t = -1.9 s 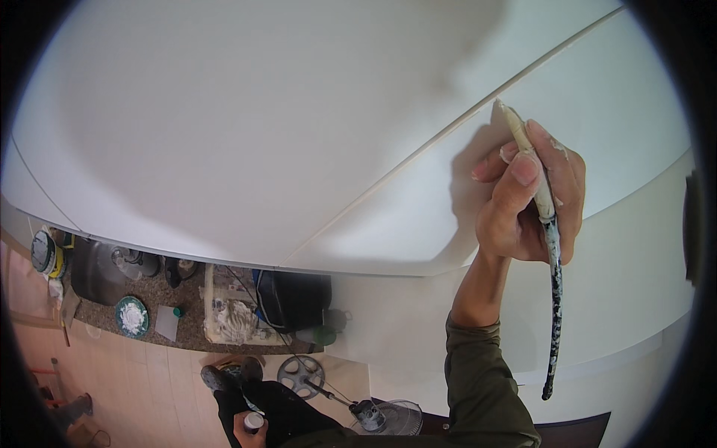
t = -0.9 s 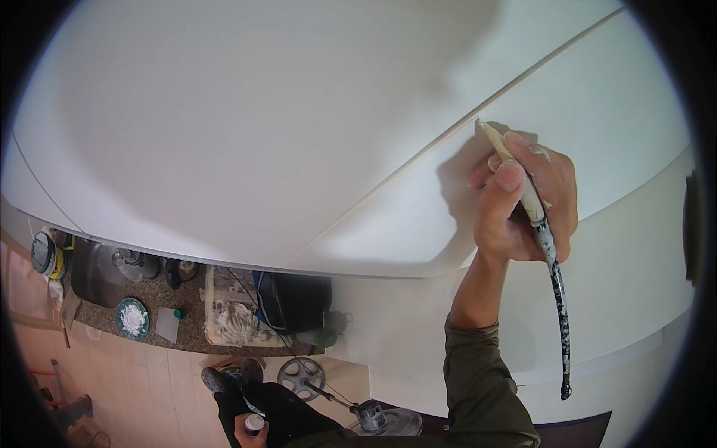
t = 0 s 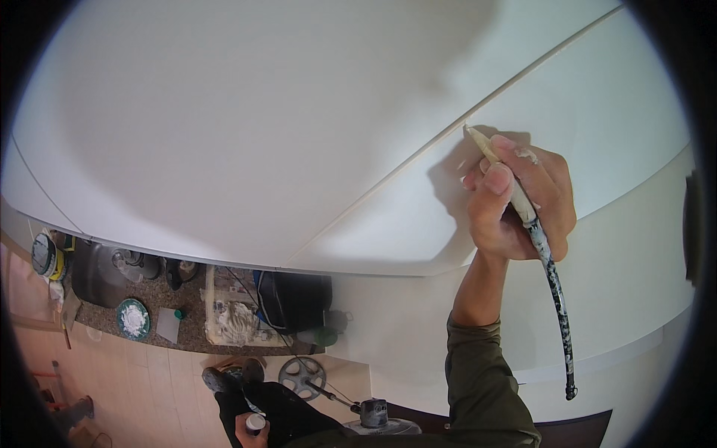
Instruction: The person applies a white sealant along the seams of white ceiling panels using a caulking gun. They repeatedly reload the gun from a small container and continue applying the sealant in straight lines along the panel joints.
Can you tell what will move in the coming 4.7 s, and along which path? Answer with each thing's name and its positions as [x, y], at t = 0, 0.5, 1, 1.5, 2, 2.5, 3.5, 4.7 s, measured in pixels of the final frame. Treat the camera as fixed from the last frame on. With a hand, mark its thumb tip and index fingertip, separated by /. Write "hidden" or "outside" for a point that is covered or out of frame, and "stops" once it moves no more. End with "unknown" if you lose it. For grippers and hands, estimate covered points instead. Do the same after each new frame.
long paint-spattered black brush: [540, 240] [540, 239] [549, 236] [541, 241] [545, 241] [544, 240] [537, 244] [349, 381]
small white plastic jar: [255, 423] [256, 423] [255, 423] [255, 424] [255, 425] [256, 424] [256, 425] [228, 419]
left hand: [269, 420]/[253, 410] [269, 418]/[251, 409] [269, 418]/[249, 410] [269, 418]/[250, 412] [269, 419]/[252, 411] [269, 418]/[251, 410] [269, 420]/[251, 410] [244, 419]/[232, 412]
right hand: [492, 158]/[503, 134] [491, 159]/[502, 138] [505, 153]/[517, 128] [493, 158]/[502, 135] [497, 154]/[507, 131] [499, 155]/[507, 134] [514, 173]/[521, 143] [320, 327]/[321, 321]

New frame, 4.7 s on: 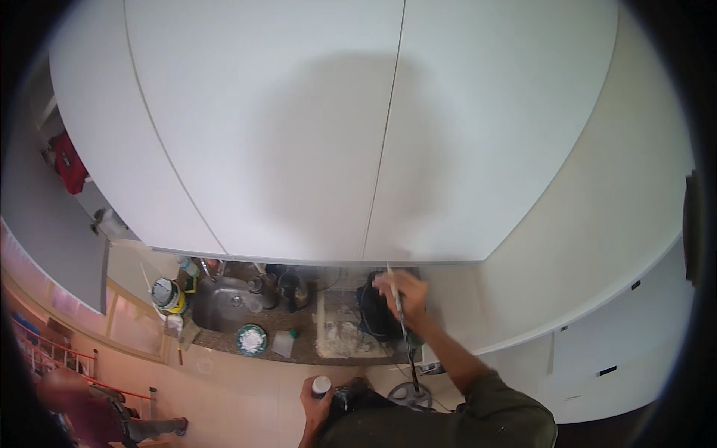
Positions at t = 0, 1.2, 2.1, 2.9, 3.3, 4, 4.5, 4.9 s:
long paint-spattered black brush: [403, 325] [395, 386] [382, 368] [456, 232] [465, 200] [451, 188] stops
small white plastic jar: [320, 386] [298, 359] [295, 353] [275, 363] [271, 388] [285, 389] stops
left hand: [334, 386]/[325, 381] [317, 368]/[295, 334] [317, 360]/[291, 328] [290, 369]/[275, 350] [286, 390]/[269, 377] [298, 390]/[282, 380] stops
right hand: [382, 286]/[381, 279] [331, 378]/[326, 366] [320, 364]/[313, 353] [413, 231]/[403, 230] [410, 169]/[411, 160] [399, 163]/[400, 156] stops

